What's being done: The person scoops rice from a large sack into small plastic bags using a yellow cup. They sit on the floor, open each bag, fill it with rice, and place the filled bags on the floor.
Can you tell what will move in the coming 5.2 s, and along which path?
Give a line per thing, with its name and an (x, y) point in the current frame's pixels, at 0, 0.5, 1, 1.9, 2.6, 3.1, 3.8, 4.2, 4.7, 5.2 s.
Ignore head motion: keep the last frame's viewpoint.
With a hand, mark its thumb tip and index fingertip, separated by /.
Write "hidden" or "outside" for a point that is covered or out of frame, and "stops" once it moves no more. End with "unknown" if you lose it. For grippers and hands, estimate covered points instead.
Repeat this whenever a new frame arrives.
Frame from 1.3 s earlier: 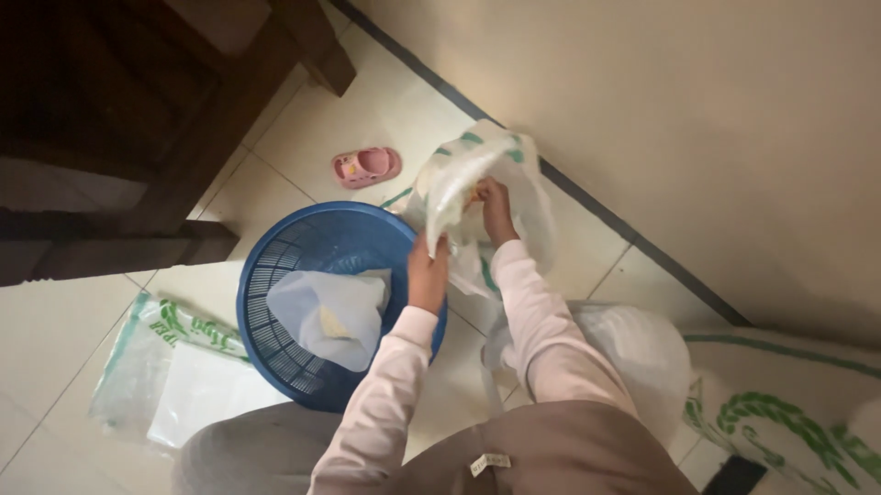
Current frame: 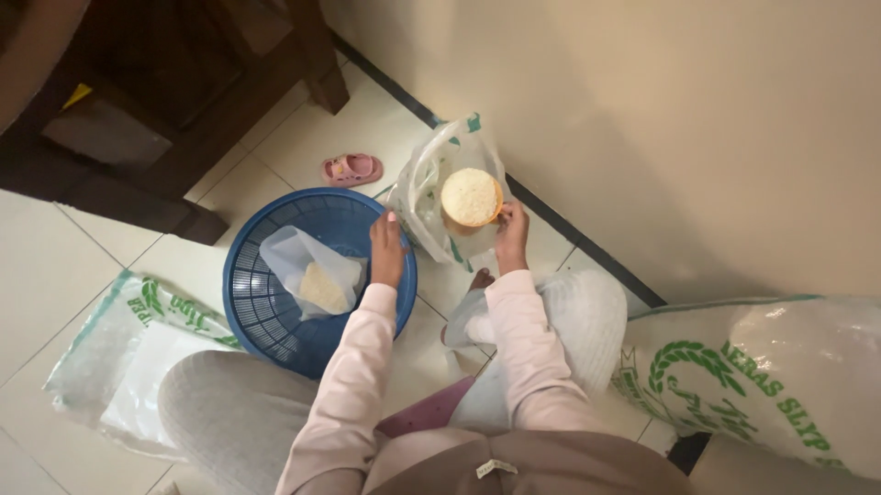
yellow-orange plastic cup: (471, 202) (476, 189) (376, 208) (311, 246) (329, 253) (332, 250) (329, 252) (327, 240) (311, 235) (346, 219)
small clear plastic bag with rice: (314, 274) (318, 278) (327, 263) (346, 284) (343, 280) (334, 280) (324, 276) (324, 286) (328, 277) (326, 266)
left hand: (392, 220)/(394, 207) (277, 264)/(276, 248) (324, 288)/(308, 270) (301, 285)/(301, 281) (292, 286)/(291, 277) (291, 289)/(290, 277) (289, 290)/(288, 278) (296, 284)/(291, 278) (309, 283)/(291, 270) (311, 285)/(306, 264)
right hand: (516, 200)/(506, 206) (529, 179)/(521, 186) (428, 183)/(423, 189) (347, 223)/(353, 229) (358, 224)/(356, 235) (344, 224)/(353, 231) (315, 264)/(330, 260) (317, 277)/(322, 276) (331, 272)/(331, 271) (380, 197)/(385, 211)

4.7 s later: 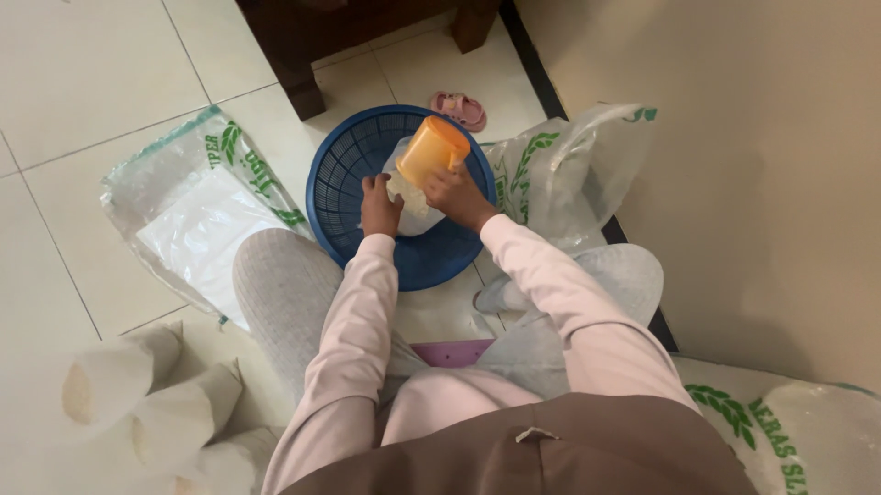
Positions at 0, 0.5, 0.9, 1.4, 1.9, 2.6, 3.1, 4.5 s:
yellow-orange plastic cup: (432, 151) (475, 150) (642, 143) (540, 162) hidden hidden hidden (511, 180)
small clear plastic bag with rice: (412, 199) (418, 188) (401, 179) stops
open white rice sack with green print: (567, 176) (567, 176) (551, 178) (535, 174) (543, 182) (532, 180) (544, 183) (530, 183)
left hand: (399, 197)/(388, 177) (402, 199)/(406, 178) (533, 179)/(515, 139) (509, 167)/(507, 158) (514, 179)/(516, 173) (509, 179)/(511, 176) (536, 192)/(544, 180) (503, 170)/(503, 169)
right hand: (433, 193)/(434, 193) (517, 143)/(514, 158) (698, 167)/(684, 173) (543, 156)/(550, 167) (542, 168)/(544, 162) (520, 179)/(526, 165) (509, 192)/(512, 188) (515, 178)/(507, 193)

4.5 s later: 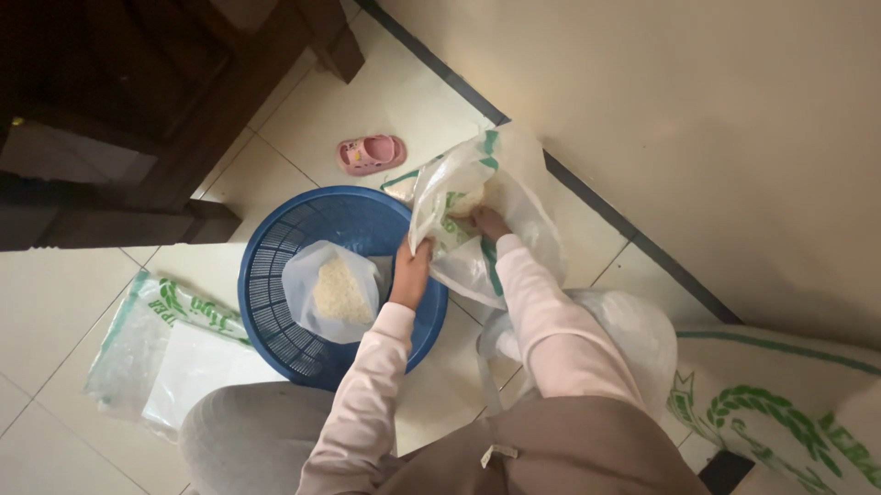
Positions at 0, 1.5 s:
yellow-orange plastic cup: (465, 206) (514, 216)
open white rice sack with green print: (479, 213) (491, 233)
left hand: (429, 241)/(432, 235) (437, 259)/(441, 242)
right hand: (468, 203)/(469, 220) (537, 227)/(534, 240)

